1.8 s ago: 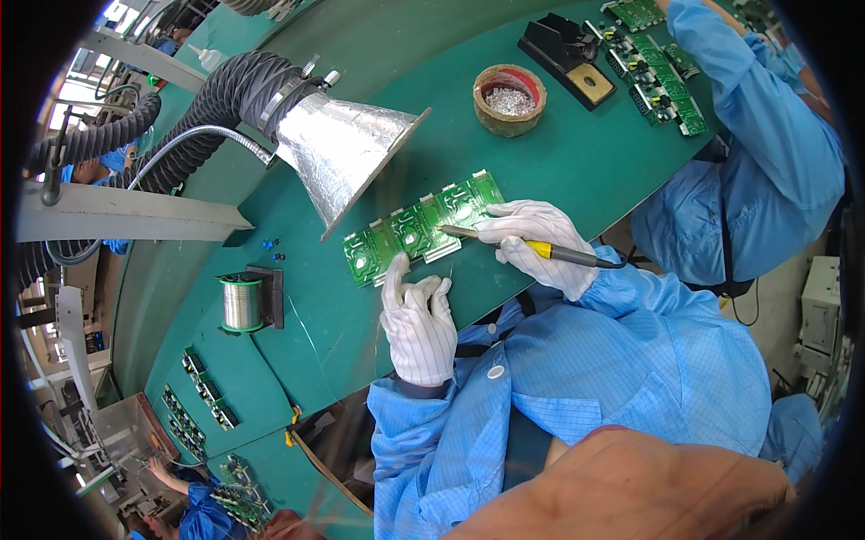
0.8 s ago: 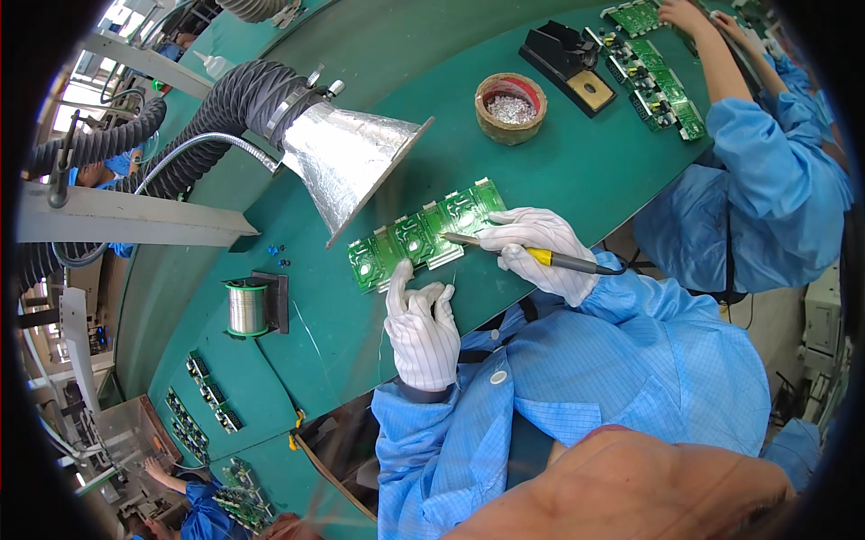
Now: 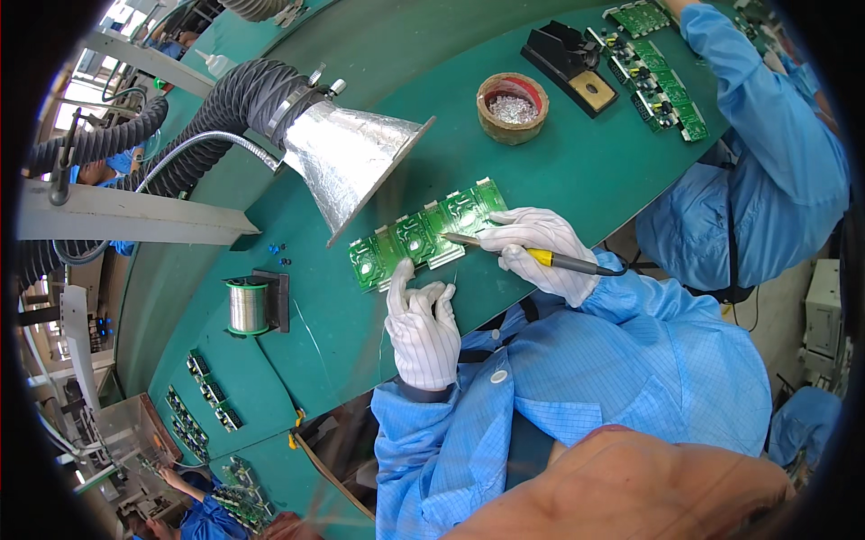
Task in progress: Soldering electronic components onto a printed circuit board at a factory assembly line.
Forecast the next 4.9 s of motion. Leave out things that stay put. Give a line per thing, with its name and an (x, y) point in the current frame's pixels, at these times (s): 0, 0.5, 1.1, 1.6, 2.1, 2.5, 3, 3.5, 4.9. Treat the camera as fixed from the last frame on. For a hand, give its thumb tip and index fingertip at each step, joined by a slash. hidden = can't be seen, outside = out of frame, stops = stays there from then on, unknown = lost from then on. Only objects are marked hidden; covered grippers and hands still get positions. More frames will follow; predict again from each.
soldering iron with yellow and black handle: (538, 255) (538, 255) (538, 255) (543, 253) (543, 276) (583, 239) (611, 167) (594, 203) (537, 235)
thin solder wire strand: (454, 281) (455, 280) (455, 280) (457, 279) (457, 277) (454, 279) (450, 279) (449, 278) (391, 320)
left hand: (446, 290)/(439, 285) (445, 289)/(438, 285) (445, 289)/(438, 285) (449, 289)/(439, 287) (444, 288)/(436, 285) (443, 288)/(435, 287) (440, 289)/(433, 287) (439, 286)/(432, 286) (375, 290)/(369, 294)
right hand: (505, 250)/(487, 241) (503, 252)/(488, 241) (503, 251)/(488, 240) (508, 250)/(491, 238) (509, 266)/(496, 264) (554, 221)/(534, 215) (584, 143)/(569, 116) (570, 190)/(553, 178) (510, 237)/(502, 212)

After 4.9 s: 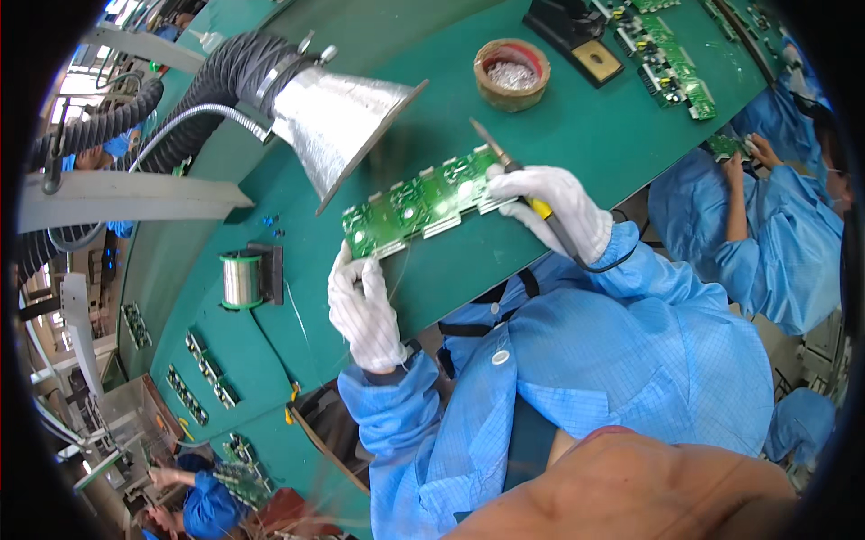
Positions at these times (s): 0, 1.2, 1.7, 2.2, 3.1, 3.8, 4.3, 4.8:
soldering iron with yellow and black handle: (538, 205) (573, 197) (568, 223) (576, 212) (579, 214) (536, 201) (560, 217) (568, 209)
green three-section circuit board panel: (423, 204) (436, 221) (435, 215) (441, 212) (443, 214) (447, 235) (466, 228) (477, 225)
thin solder wire strand: (385, 290) (373, 282) (367, 241) (375, 234) (369, 231) (442, 256) (383, 240) (384, 248)
left hand: (369, 259)/(364, 264) (358, 269)/(352, 259) (361, 246)/(349, 244) (367, 240)/(356, 237) (358, 239)/(355, 241) (437, 274)/(434, 273) (377, 248)/(388, 253) (374, 259)/(370, 255)
right hand: (510, 207)/(501, 180) (525, 208)/(531, 173) (527, 216)/(527, 199) (537, 213)/(534, 196) (540, 212)/(535, 199) (500, 235)/(485, 191) (531, 254)/(513, 203) (540, 250)/(521, 198)

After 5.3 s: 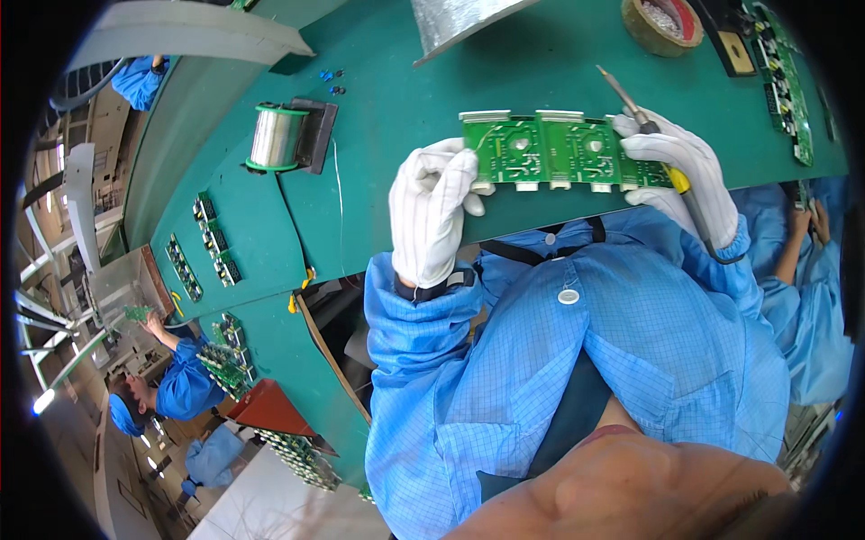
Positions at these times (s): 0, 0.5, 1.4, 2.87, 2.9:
soldering iron with yellow and black handle: (676, 175) (722, 120) (736, 169) (658, 173) (657, 173)
green three-section circuit board panel: (568, 151) (558, 150) (548, 151) (539, 153) (540, 149)
thin solder wire strand: (476, 148) (454, 149) (441, 147) (458, 142) (456, 138)
left hand: (467, 155)/(471, 158) (446, 152)/(455, 152) (437, 150)/(443, 153) (457, 146)/(449, 134) (457, 147)/(448, 134)
right hand: (631, 204)/(631, 143) (715, 109)/(694, 63) (725, 146)/(700, 109) (620, 190)/(627, 145) (616, 190)/(625, 146)

